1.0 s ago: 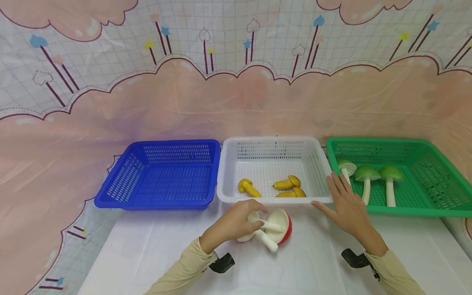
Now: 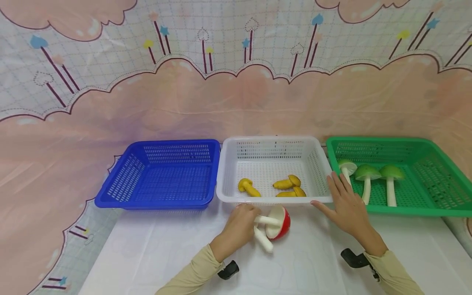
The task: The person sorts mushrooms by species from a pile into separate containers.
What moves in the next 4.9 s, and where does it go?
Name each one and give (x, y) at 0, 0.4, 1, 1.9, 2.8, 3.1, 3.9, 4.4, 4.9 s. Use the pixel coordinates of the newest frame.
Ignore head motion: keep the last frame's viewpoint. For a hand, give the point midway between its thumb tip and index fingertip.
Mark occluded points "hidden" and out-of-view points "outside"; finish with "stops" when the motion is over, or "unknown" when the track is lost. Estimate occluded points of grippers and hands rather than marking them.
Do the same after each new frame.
red-capped toy mushroom: (276, 223) (276, 225) (281, 225) (284, 223) (260, 204) (255, 202) (237, 191) (220, 177) (196, 162)
left hand: (250, 220) (251, 222) (255, 221) (254, 220) (228, 208) (225, 207) (209, 198) (196, 187) (186, 176)

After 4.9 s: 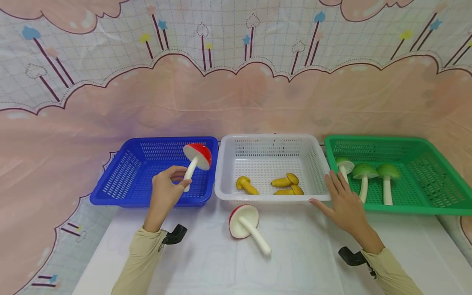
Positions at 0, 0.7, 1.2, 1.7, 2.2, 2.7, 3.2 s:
red-capped toy mushroom: (195, 161) (196, 174) stops
red-capped toy mushroom: (248, 226) (248, 226) (248, 226) (250, 226) (254, 231) (229, 221) (179, 191)
left hand: (185, 175) (191, 179) (221, 201) (231, 216) (246, 221) (220, 208) (171, 176)

